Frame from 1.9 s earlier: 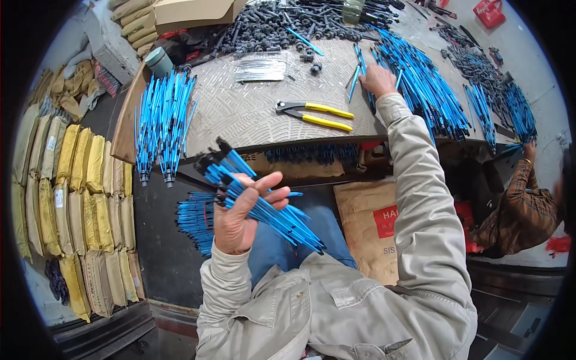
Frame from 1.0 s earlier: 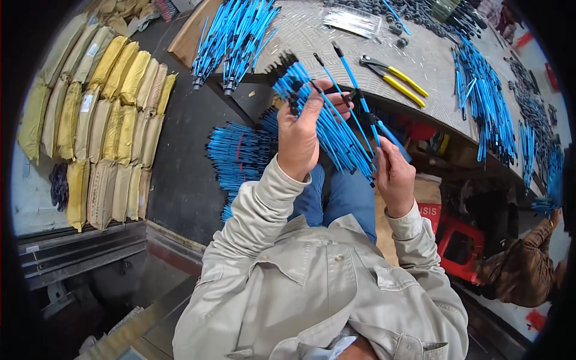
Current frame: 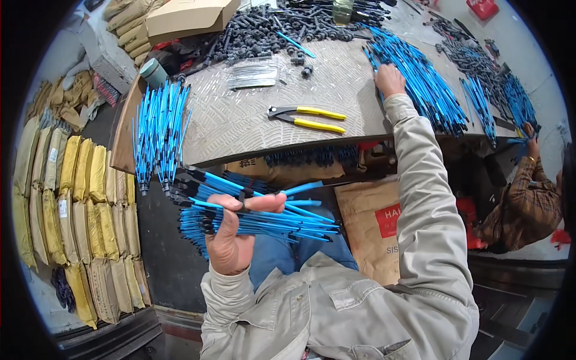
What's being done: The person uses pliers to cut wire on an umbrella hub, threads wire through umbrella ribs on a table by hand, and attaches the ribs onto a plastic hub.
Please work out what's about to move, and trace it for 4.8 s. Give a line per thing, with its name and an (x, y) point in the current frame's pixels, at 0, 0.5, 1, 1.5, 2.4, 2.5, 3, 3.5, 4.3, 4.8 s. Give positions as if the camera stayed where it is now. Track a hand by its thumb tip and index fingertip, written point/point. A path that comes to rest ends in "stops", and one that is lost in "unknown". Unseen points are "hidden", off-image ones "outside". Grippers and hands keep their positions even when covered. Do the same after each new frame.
bundle of blue umbrella ribs: (252, 211) (266, 214) (250, 206) (260, 197) (261, 242) (271, 237) (304, 217) (315, 212) (310, 222) (285, 228)
blue folding umbrella rib: (373, 63) (370, 71) (376, 153) (271, 196) hidden hidden hidden hidden hidden hidden
left hand: (222, 208)/(232, 191) (271, 212)/(273, 196) (244, 184)/(248, 173) (251, 178)/(257, 167) (269, 237)/(271, 223) (295, 243)/(296, 230) (320, 231)/(320, 220) (325, 229)/(323, 225) (321, 240)/(320, 229) (309, 240)/(311, 226)
right hand: (382, 71)/(381, 73) (376, 85)/(378, 85) (388, 135)/(384, 129) (316, 204)/(313, 198) (320, 232)/(319, 219) (326, 249)/(322, 239) (305, 229)/(304, 217) (304, 219)/(304, 206) (300, 226)/(301, 216) (311, 241)/(315, 236)

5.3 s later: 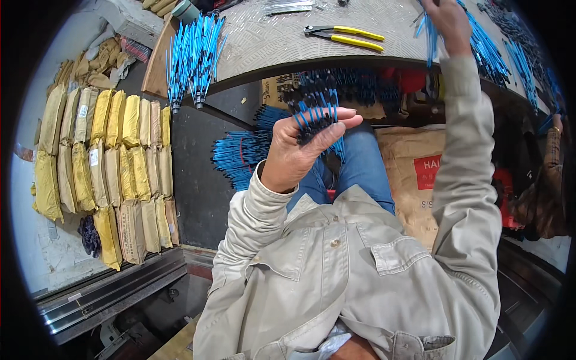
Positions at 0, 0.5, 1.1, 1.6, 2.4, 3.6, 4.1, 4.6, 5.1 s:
bundle of blue umbrella ribs: (317, 112) (307, 114) (283, 119) (259, 215) (283, 55) (277, 48) stops
blue folding umbrella rib: (430, 36) (389, 4) stops
thin metal wire: hidden hidden hidden hidden hidden (298, 32) (291, 30) (284, 31) (281, 32)
left hand: (344, 131)/(349, 114) (333, 142)/(343, 125) (286, 109)/(314, 91) (258, 181)/(308, 153) (302, 68)/(308, 60) (291, 53)/(300, 48) (289, 56)/(298, 46) (285, 54)/(295, 45) (285, 57)/(293, 51)
right hand: outside (317, 128)/(296, 117) (351, 173)/(300, 172) (389, 149)/(291, 104) (344, 38)/(333, 11) (316, 31)/(300, 23) (314, 39)/(298, 23) (306, 40)/(292, 22) (303, 38)/(293, 23)

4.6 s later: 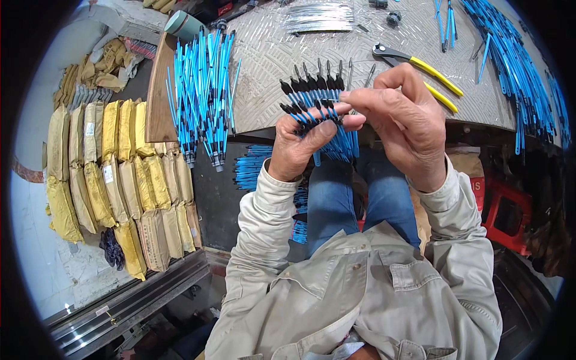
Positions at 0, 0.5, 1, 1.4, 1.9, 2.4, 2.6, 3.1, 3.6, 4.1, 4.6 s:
bundle of blue umbrella ribs: (317, 103) (320, 105) (320, 108) (321, 109) (323, 110) (323, 109) (323, 109) (330, 109) (325, 100) stops
thin metal wire: (335, 100) (332, 106) (329, 110) (328, 112) (329, 113) (323, 112) (323, 116) (343, 116) (340, 102) (333, 102) (334, 102)
left hand: (333, 125)/(344, 105) (332, 130)/(342, 115) (331, 132)/(342, 124) (334, 133)/(341, 129) (339, 129)/(344, 131) (337, 136)/(336, 118) (338, 137)/(336, 118) (354, 137)/(355, 131) (351, 126)/(357, 119) (345, 124)/(353, 120) (348, 125)/(352, 124)
right hand: (365, 114)/(352, 94) (363, 114)/(354, 99) (361, 115)/(348, 103) (360, 114)/(353, 99) (367, 115)/(357, 101) (367, 124)/(342, 105) (365, 128)/(341, 108) (372, 49)/(356, 30) (319, 2)/(322, 5) (375, 72)/(368, 65) (373, 72)/(362, 60)

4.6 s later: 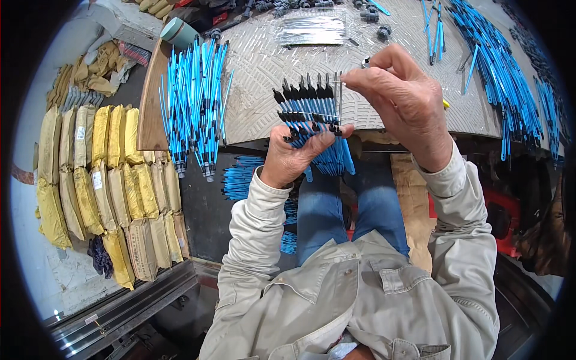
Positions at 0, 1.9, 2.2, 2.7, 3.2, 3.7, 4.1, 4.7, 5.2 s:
bundle of blue umbrella ribs: (311, 112) (311, 117) (310, 118) (313, 122) (313, 125) (311, 125) (307, 128) (306, 129) (303, 131)
thin metal wire: (322, 115) (322, 124) (321, 126) (324, 132) (324, 137) (323, 138) (322, 142) (320, 143) (311, 144)
thin metal wire: (342, 82) (325, 92) (320, 92) (315, 96) (308, 102) (305, 102) (303, 105) (298, 108) (289, 110)
left hand: (335, 137)/(339, 136) (335, 144)/(340, 135) (336, 148)/(341, 133) (337, 150)/(343, 133) (337, 153)/(343, 133) (335, 153)/(337, 135) (331, 157)/(330, 145) (333, 159)/(336, 140) (334, 162)/(336, 142)
right hand: (360, 86)/(350, 75) (342, 95)/(332, 89) (335, 94)/(329, 86) (325, 107)/(324, 93) (320, 113)/(308, 98) (317, 113)/(306, 100) (316, 105)/(310, 100) (310, 112)/(300, 101) (298, 116)/(298, 107)

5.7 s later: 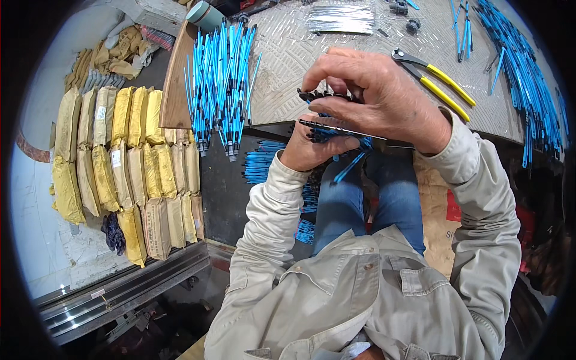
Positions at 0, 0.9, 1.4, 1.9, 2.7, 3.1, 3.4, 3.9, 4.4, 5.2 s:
bundle of blue umbrella ribs: (333, 117) (346, 111) (350, 108) (349, 134) (349, 138) (349, 139) (352, 142) (353, 143) (351, 145) (349, 146)
thin metal wire: (342, 130) (353, 127) (353, 125) (353, 170) (354, 138) (348, 159) (353, 170) (355, 173) (354, 174) (347, 172)
thin metal wire: (320, 94) (344, 92) (350, 90) (360, 141) (353, 125) (352, 143) (355, 158) (355, 160) (356, 159) (347, 160)
thin metal wire: hidden hidden hidden hidden hidden hidden hidden (340, 15) (361, 72) (364, 73)
left hand: (357, 144)/(358, 128) (369, 143)/(379, 128) (367, 144)/(377, 129) (368, 169)/(377, 152) (297, 177)/(301, 135) (334, 142)/(358, 102) (343, 126)/(367, 105) (341, 124)/(366, 105) (345, 141)/(364, 105) (335, 135)/(362, 109)
right hand: (321, 103)/(313, 88) (386, 99)/(388, 94) (375, 111)/(355, 78) (353, 126)/(334, 100) (347, 104)/(331, 85) (349, 84)/(335, 73) (336, 19)/(338, 17) (346, 17)/(349, 13) (379, 74)/(375, 71) (380, 77)/(379, 76)

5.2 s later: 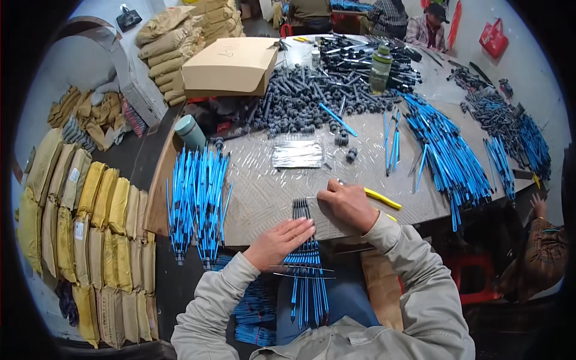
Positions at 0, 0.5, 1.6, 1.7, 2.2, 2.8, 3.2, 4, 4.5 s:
thin metal wire: (304, 276) (308, 265) (306, 275) (306, 275) (301, 276) (297, 277) (294, 278) (292, 279) (305, 275)
thin metal wire: (303, 267) (308, 254) (306, 265) (306, 265) (299, 266) (294, 267) (292, 269) (290, 270) (305, 265)
right hand: (325, 200)/(325, 199) (327, 194)/(327, 194) (327, 193)/(324, 191) (328, 193)/(325, 191) (327, 191)/(324, 190) (325, 193)/(324, 191) (325, 195)/(322, 190) (322, 193)/(321, 189) (315, 193)/(316, 189)

